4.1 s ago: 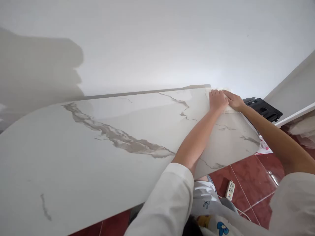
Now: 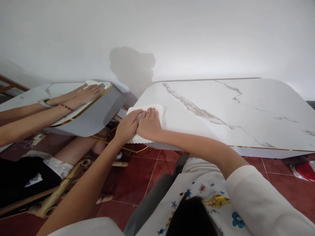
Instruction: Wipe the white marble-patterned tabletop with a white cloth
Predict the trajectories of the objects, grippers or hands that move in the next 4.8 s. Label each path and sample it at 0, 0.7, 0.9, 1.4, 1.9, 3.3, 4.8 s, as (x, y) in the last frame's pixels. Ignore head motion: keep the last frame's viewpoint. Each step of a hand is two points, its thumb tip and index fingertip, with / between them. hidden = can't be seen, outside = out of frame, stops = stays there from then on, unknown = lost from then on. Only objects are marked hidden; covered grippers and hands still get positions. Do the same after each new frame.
white cloth with scalloped edge: (145, 124) (165, 100) (168, 93) (171, 86) (168, 91) (172, 108) (176, 95)
left hand: (138, 121)/(145, 112) (160, 94)/(165, 91) (163, 89)/(167, 85) (167, 78)/(169, 79) (164, 87)/(168, 83) (168, 104)/(173, 98) (172, 90)/(176, 86)
right hand: (140, 121)/(146, 110) (163, 95)/(166, 91) (165, 89)/(168, 86) (169, 80)/(172, 80) (166, 88)/(170, 83) (171, 106)/(174, 98) (174, 91)/(176, 86)

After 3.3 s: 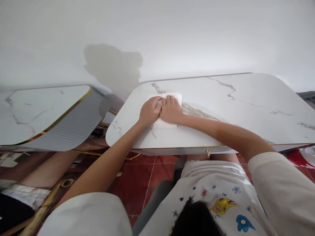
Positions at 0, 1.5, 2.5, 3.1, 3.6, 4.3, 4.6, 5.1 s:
white cloth with scalloped edge: (164, 110) (167, 95) (165, 128) (176, 104) (180, 85) (178, 87) (176, 97) (166, 124)
left hand: (159, 106)/(164, 99) (162, 90)/(166, 85) (161, 124)/(165, 113) (171, 98)/(176, 95) (174, 79)/(177, 75) (174, 82)/(178, 80) (171, 92)/(175, 89) (160, 119)/(164, 110)
right hand: (163, 108)/(165, 98) (165, 91)/(167, 85) (163, 127)/(164, 113) (175, 100)/(174, 94) (179, 78)/(179, 78) (178, 81)/(179, 78) (175, 92)/(176, 86) (164, 119)/(167, 108)

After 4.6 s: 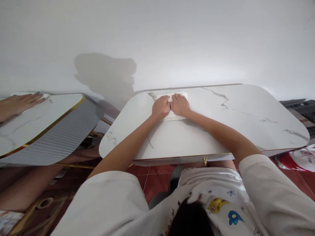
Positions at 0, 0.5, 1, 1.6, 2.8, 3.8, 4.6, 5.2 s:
white cloth with scalloped edge: (173, 106) (164, 133) (177, 129) (181, 100) (180, 107) (192, 137) (189, 99) (188, 92)
left hand: (168, 101)/(172, 98) (158, 128)/(161, 119) (172, 123)/(176, 116) (176, 96)/(179, 92) (176, 102)/(179, 98) (187, 132)/(189, 124) (187, 94)/(188, 91) (184, 87)/(187, 88)
right hand: (172, 101)/(173, 95) (162, 128)/(164, 117) (176, 123)/(176, 116) (181, 95)/(180, 94) (180, 102)/(181, 98) (192, 133)/(190, 121) (189, 93)/(188, 93) (189, 86)/(188, 88)

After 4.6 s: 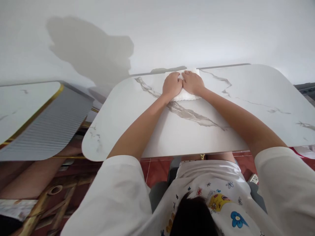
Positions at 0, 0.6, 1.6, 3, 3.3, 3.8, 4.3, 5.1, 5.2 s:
white cloth with scalloped edge: (184, 85) (183, 76) (177, 105) (193, 87) (190, 78) (190, 75) (191, 90) (202, 127) (206, 126)
left hand: (181, 79)/(183, 75) (178, 69)/(182, 70) (173, 99)/(178, 96) (188, 81)/(191, 78) (186, 73)/(189, 69) (186, 69)/(189, 68) (186, 85)/(190, 82) (198, 121)/(199, 110) (202, 120)/(203, 109)
right hand: (183, 78)/(182, 78) (183, 69)/(183, 70) (177, 99)/(176, 92) (194, 81)/(190, 79) (191, 72)/(189, 71) (191, 69)/(189, 70) (192, 84)/(189, 80) (204, 121)/(200, 109) (208, 120)/(204, 108)

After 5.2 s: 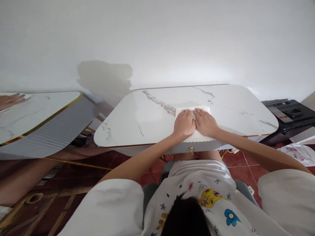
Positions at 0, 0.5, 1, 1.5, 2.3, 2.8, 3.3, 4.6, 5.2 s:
white cloth with scalloped edge: (194, 124) (193, 103) (190, 92) (189, 90) (189, 105) (188, 122) (205, 120) (196, 90) (196, 96)
left hand: (190, 118)/(192, 112) (190, 99)/(192, 98) (188, 88)/(190, 87) (187, 85)/(189, 86) (185, 100)/(188, 99) (184, 118)/(186, 113) (201, 114)/(204, 111) (194, 85)/(195, 85) (194, 92)/(196, 92)
right hand: (195, 119)/(193, 111) (194, 98)/(191, 96) (192, 87)/(189, 86) (190, 85)/(189, 87) (189, 100)/(188, 96) (188, 117)/(186, 110) (205, 113)/(202, 107) (196, 84)/(194, 86) (198, 92)/(195, 92)

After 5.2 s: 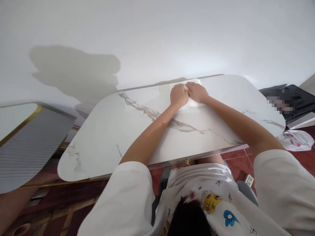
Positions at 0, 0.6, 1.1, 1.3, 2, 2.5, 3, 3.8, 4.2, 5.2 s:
white cloth with scalloped edge: (188, 94) (191, 123) (212, 122) (207, 109) (190, 85) (193, 85) (198, 102) (223, 124) (213, 106) (197, 85)
left hand: (184, 90)/(187, 89) (186, 118)/(189, 114) (209, 116)/(210, 113) (205, 103)/(205, 102) (191, 80)/(193, 78) (192, 81)/(194, 80) (196, 97)/(198, 94) (223, 119)/(220, 113) (215, 100)/(215, 96) (199, 77)/(200, 76)
right hand: (188, 89)/(185, 89) (192, 118)/(188, 110) (214, 115)/(206, 107) (209, 102)/(202, 97) (193, 79)/(190, 77) (195, 79)/(192, 77) (200, 96)/(195, 91) (224, 117)/(216, 109) (213, 100)/(209, 94) (200, 77)/(197, 80)

